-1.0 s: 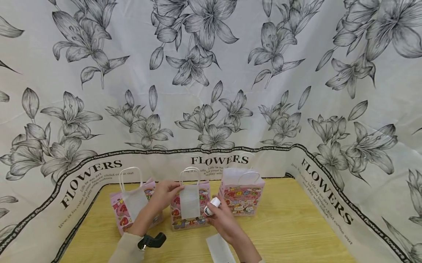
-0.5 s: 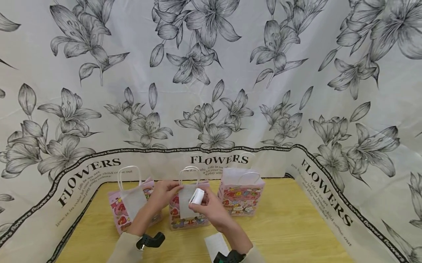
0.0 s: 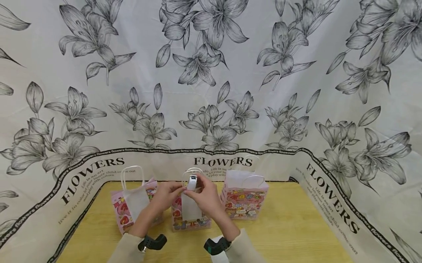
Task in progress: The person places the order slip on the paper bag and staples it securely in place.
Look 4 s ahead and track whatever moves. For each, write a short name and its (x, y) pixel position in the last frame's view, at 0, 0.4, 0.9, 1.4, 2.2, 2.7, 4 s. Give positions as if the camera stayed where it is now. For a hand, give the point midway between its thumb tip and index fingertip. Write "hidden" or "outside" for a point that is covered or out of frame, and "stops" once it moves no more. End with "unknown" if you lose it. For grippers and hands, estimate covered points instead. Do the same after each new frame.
left hand: (193, 187) (193, 187) (194, 188) (194, 187) (200, 190) stops
right hand: (194, 183) (194, 184) (195, 189) (197, 189) (197, 194) (199, 196) (198, 189)

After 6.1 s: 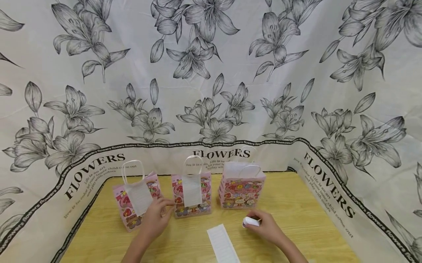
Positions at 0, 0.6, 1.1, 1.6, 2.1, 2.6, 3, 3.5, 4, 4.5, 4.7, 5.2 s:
small white stapler: (251, 222) (258, 234) (259, 237) stops
white paper order slip: (223, 245) (223, 245) (223, 245) (223, 245) (223, 247) (220, 245) (220, 236) (228, 208) (242, 203) (239, 200) (238, 196) (234, 198)
left hand: (183, 205) (198, 229) (210, 231) (216, 230) (218, 231) (216, 229) (216, 219) (229, 197) (242, 187) (241, 187) stops
right hand: (251, 220) (258, 231) (259, 234) (262, 225) (269, 199) (265, 189) (262, 186) (263, 172) (261, 173) (260, 181) (260, 182) (257, 179)

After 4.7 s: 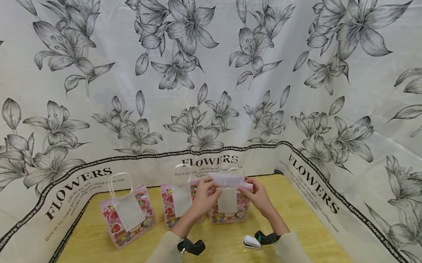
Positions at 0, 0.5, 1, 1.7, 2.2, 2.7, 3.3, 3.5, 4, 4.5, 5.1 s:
small white stapler: (251, 243) (251, 243) (251, 243) (251, 243) (251, 243) (251, 243) (251, 243) (251, 243) (251, 243) (250, 243) (257, 225)
white paper order slip: (227, 200) (223, 202) (222, 203) (227, 205) (226, 207) stops
pink patterned paper bag: (229, 200) (229, 201) (226, 206) (227, 209) (225, 212) (224, 214) stops
left hand: (228, 189) (229, 189) (224, 181) (224, 188) (226, 191) stops
right hand: (248, 185) (245, 182) (240, 186) (240, 189) (238, 190) (237, 190) (236, 190) (238, 190) (257, 220) (257, 239) (262, 222)

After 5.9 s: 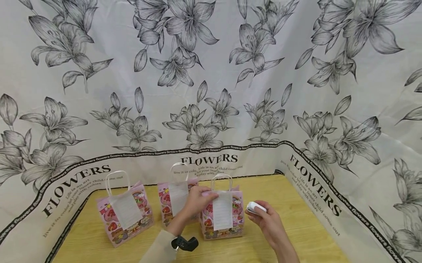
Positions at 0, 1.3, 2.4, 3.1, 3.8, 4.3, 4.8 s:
small white stapler: (256, 210) (223, 186) (222, 192) (227, 197) (225, 195) stops
left hand: (224, 194) (224, 191) (225, 192) (228, 195) (234, 198) stops
right hand: (261, 202) (228, 185) (227, 194) (230, 197) (232, 201) stops

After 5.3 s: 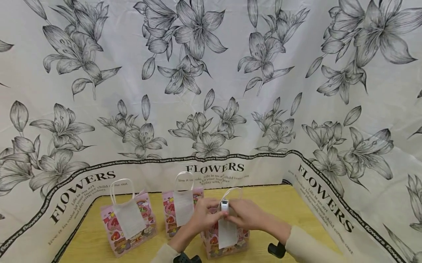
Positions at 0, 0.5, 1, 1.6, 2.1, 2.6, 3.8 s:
small white stapler: (225, 207) (224, 207) (222, 205) (226, 201) (242, 205) (241, 213) (230, 255)
white paper order slip: (228, 229) (226, 231) (224, 227) (227, 223) (231, 220) (229, 212) (231, 212)
pink patterned paper bag: (226, 233) (225, 233) (223, 232) (226, 226) (229, 223) (229, 216) (230, 216)
left hand: (235, 209) (233, 208) (231, 205) (229, 203) (232, 199) (231, 196) (201, 218)
right hand: (231, 214) (230, 215) (227, 210) (231, 199) (241, 203) (242, 211) (233, 253)

